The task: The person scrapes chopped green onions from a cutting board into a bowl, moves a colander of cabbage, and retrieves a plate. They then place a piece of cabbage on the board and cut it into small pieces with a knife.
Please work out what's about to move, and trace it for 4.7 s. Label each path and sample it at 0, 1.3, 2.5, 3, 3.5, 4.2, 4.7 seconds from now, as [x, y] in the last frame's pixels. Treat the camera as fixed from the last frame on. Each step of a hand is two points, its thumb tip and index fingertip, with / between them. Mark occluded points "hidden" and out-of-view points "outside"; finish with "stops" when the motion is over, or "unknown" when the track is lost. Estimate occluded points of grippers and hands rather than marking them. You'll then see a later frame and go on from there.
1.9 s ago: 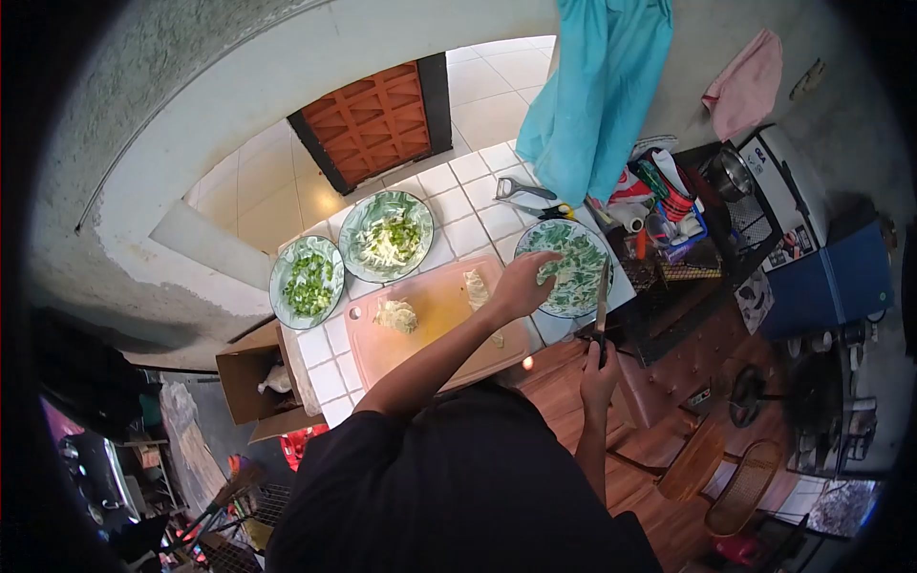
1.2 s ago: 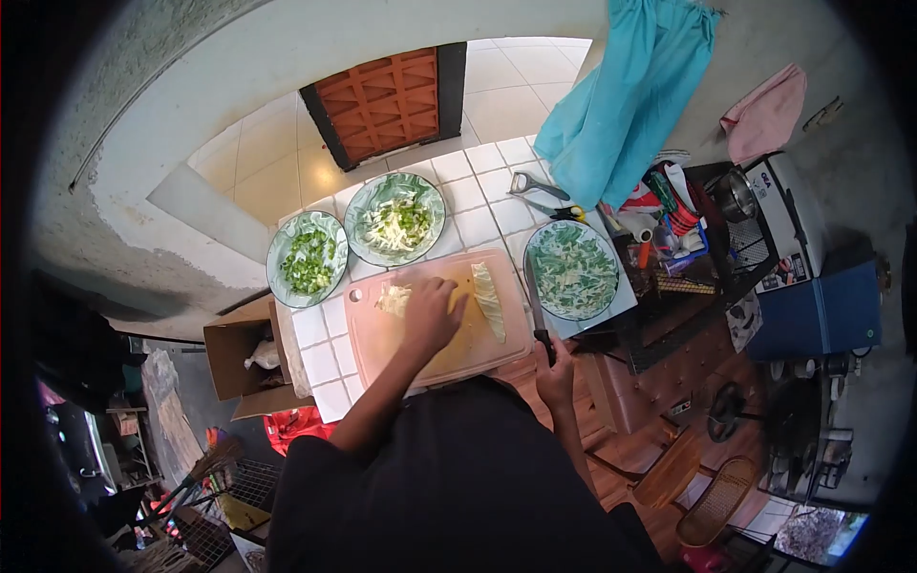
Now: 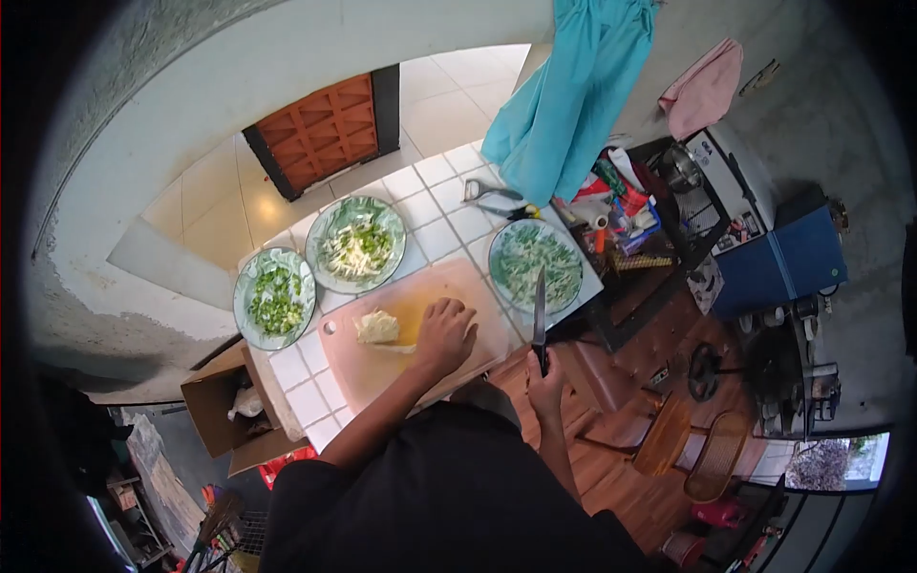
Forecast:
black-handled kitchen knife: [540, 318] [533, 297] [467, 358] [463, 352] [468, 356] [454, 350] [458, 359]
left hand: [472, 328]/[469, 313] [446, 323]/[438, 317] [443, 339]/[439, 332] stops
right hand: [532, 352]/[532, 360] [561, 319]/[555, 320] [484, 377]/[484, 379] [478, 374]/[481, 376] [484, 380]/[489, 391] [470, 375]/[478, 385] [474, 383]/[483, 393]

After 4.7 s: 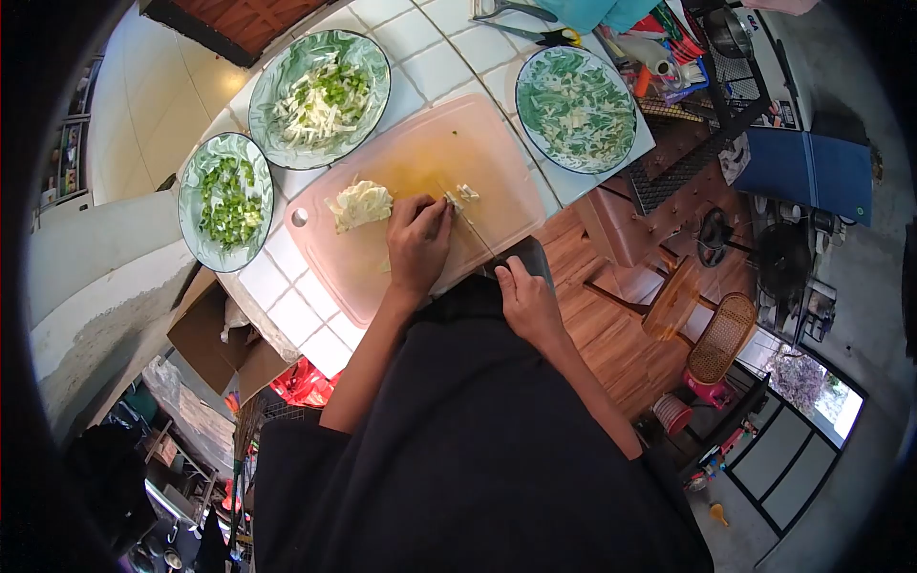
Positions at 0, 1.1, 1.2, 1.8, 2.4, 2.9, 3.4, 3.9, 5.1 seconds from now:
black-handled kitchen knife: [477, 233] [474, 233] [481, 240] [470, 229] [472, 240] [475, 243] [478, 230] [485, 233] [463, 221]
left hand: [449, 211]/[444, 201] [445, 217]/[441, 210] [447, 219]/[443, 210] [450, 220]/[446, 207] [444, 224]/[441, 211] [440, 232]/[439, 215] [452, 219]/[449, 207] stops
right hand: [501, 267]/[511, 277] [496, 265]/[504, 274] [502, 270]/[511, 279] [493, 257]/[505, 270] [493, 267]/[501, 278] [497, 268]/[508, 280] [499, 262]/[512, 274] [505, 264]/[515, 278] [483, 252]/[498, 263]

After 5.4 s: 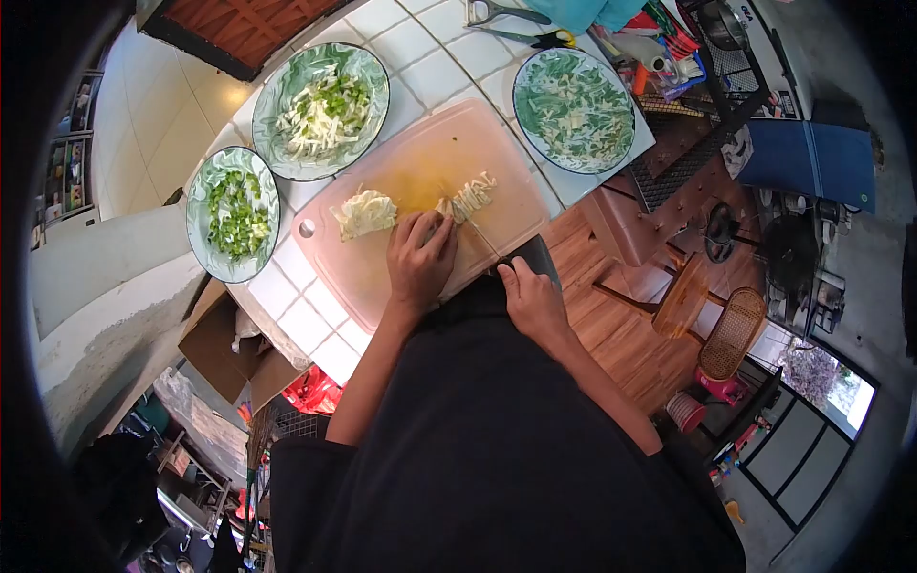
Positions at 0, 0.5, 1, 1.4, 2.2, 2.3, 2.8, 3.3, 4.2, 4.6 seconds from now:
black-handled kitchen knife: [484, 238] [485, 233] [483, 240] [482, 244] [476, 242] [470, 236] [477, 240] [481, 246] [462, 236] [473, 243]

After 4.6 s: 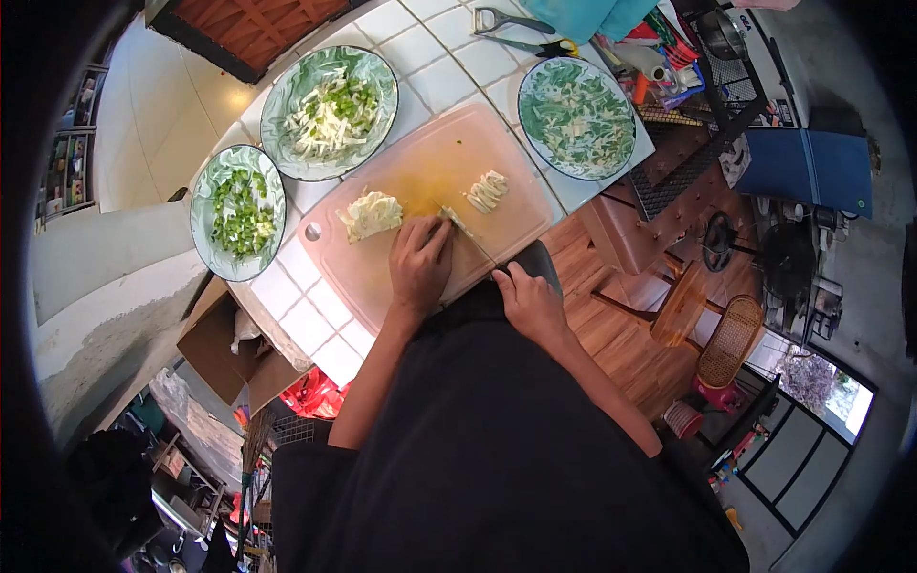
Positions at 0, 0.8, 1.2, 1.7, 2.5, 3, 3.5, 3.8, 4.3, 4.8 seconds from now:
black-handled kitchen knife: [477, 246] [480, 249] [468, 240] [464, 241] [476, 249] [479, 250] [481, 243] [458, 248] [464, 252] [519, 219]
left hand: [449, 234]/[448, 225] [445, 240]/[447, 226] [447, 238]/[445, 227] [447, 238]/[443, 230] [445, 242]/[441, 235] [441, 243]/[439, 234] [439, 241]/[436, 235] [439, 241]/[436, 235] [435, 241]/[432, 236] [449, 232]/[442, 217]
right hand: [495, 270]/[510, 281] [498, 269]/[512, 281] [491, 267]/[505, 279] [486, 267]/[501, 277] [496, 272]/[507, 279] [498, 273]/[513, 285] [497, 269]/[506, 275] [484, 271]/[499, 280] [490, 276]/[502, 282] [533, 252]/[532, 276]

